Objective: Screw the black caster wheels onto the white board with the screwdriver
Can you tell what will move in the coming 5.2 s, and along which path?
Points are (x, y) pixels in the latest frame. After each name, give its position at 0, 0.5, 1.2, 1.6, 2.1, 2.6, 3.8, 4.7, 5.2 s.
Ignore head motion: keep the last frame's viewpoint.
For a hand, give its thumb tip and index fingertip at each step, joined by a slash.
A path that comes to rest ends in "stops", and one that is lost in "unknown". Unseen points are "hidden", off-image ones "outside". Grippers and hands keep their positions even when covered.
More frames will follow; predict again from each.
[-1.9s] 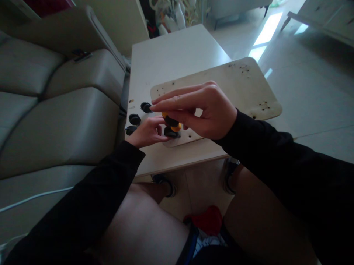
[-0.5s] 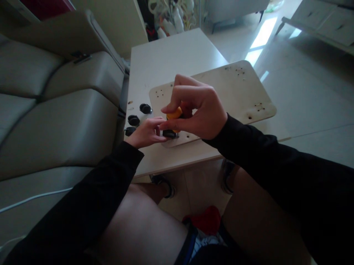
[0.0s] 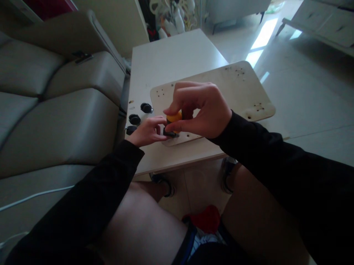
yellow and black screwdriver: (174, 120) (186, 95) (173, 76) (151, 109) (151, 119) (151, 121) (163, 89) (199, 69) (198, 70)
small dark screw: hidden hidden hidden hidden hidden hidden (145, 130) (169, 117) (169, 115)
left hand: (172, 138)/(171, 130) (170, 138)/(172, 128) (149, 134)/(154, 123) (129, 134)/(130, 128) (128, 135)/(128, 131) (129, 136)/(129, 132) (141, 134)/(142, 126) (173, 122)/(171, 121) (174, 119)/(173, 110)
right hand: (166, 126)/(176, 120) (180, 100)/(179, 67) (171, 77)/(177, 50) (152, 115)/(147, 101) (154, 125)/(149, 116) (154, 126)/(148, 118) (157, 81)/(172, 67) (203, 48)/(223, 44) (199, 49)/(220, 45)

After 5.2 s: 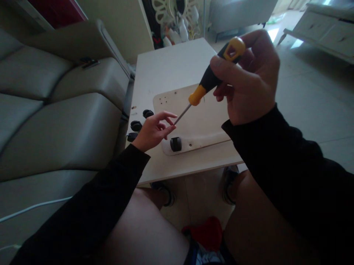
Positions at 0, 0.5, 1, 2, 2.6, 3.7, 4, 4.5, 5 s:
yellow and black screwdriver: (207, 82) (204, 83) (202, 84) (199, 93) (194, 100) (189, 103) (187, 103) (185, 106) (185, 108)
small dark screw: (174, 125) (169, 127) (170, 127) (189, 133) (189, 136) (186, 139) stops
left hand: (178, 128)/(177, 118) (175, 129)/(172, 114) (174, 130)/(172, 115) (179, 152)/(181, 140) (180, 154)/(184, 139) (175, 151)/(177, 140) (171, 148)/(176, 136) stops
right hand: (210, 62)/(232, 58) (207, 56)/(219, 62) (201, 63)/(221, 62) (187, 89)/(201, 77) (178, 98)/(195, 85) (173, 101)/(189, 87) (174, 104)/(186, 90) (176, 107)/(186, 93) (176, 111)/(182, 95)

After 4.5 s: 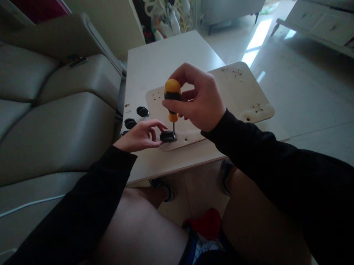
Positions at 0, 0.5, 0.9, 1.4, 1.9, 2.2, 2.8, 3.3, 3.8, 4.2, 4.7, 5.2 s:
yellow and black screwdriver: (173, 102) (173, 104) (168, 109) (161, 116) (167, 115) (167, 113) (163, 119) (167, 119) (171, 116) (164, 117) (167, 118) (169, 119)
left hand: (164, 144)/(168, 132) (164, 143)/(168, 131) (164, 143)/(167, 132) (166, 145)/(166, 134) (165, 145)/(165, 135) (165, 145)/(166, 134) (165, 145)/(164, 135) (165, 145)/(164, 137) (165, 145)/(164, 137) (165, 145)/(162, 138) (166, 145)/(165, 135) (166, 145)/(165, 135)
right hand: (163, 104)/(172, 89) (163, 107)/(169, 91) (167, 112)/(156, 91) (160, 108)/(142, 104) (160, 118)/(168, 108) (159, 109)/(158, 109) (152, 112)/(158, 117) (158, 121)/(168, 117) (159, 115)/(172, 117) (160, 117)/(164, 118) (158, 120)/(170, 116) (160, 114)/(172, 118)

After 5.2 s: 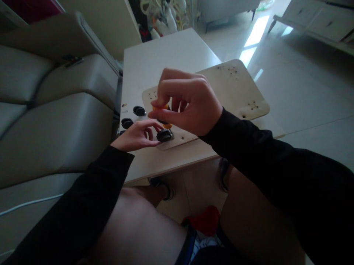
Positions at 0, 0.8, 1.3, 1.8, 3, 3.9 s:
yellow and black screwdriver: (162, 116) (165, 114) (165, 116) (187, 86) (161, 95) (142, 125)
left hand: (163, 143)/(161, 134) (162, 143)/(163, 133) (162, 143)/(160, 136) (162, 146)/(165, 131) (111, 136)/(108, 133) (125, 144)/(125, 142)
right hand: (153, 111)/(165, 115) (160, 116)/(165, 111) (157, 123)/(160, 110) (166, 82)/(187, 54) (151, 95)/(170, 75) (146, 125)/(147, 117)

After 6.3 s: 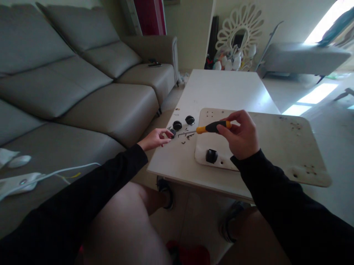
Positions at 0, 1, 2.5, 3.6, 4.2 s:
yellow and black screwdriver: (209, 128) (227, 130) (226, 132) stops
small dark screw: (178, 136) (188, 135) (188, 137) stops
left hand: (172, 142)/(173, 138) (187, 139)/(184, 137) (187, 141)/(184, 140) stops
right hand: (217, 127)/(228, 121) (236, 129)/(250, 125) (233, 130)/(249, 127) stops

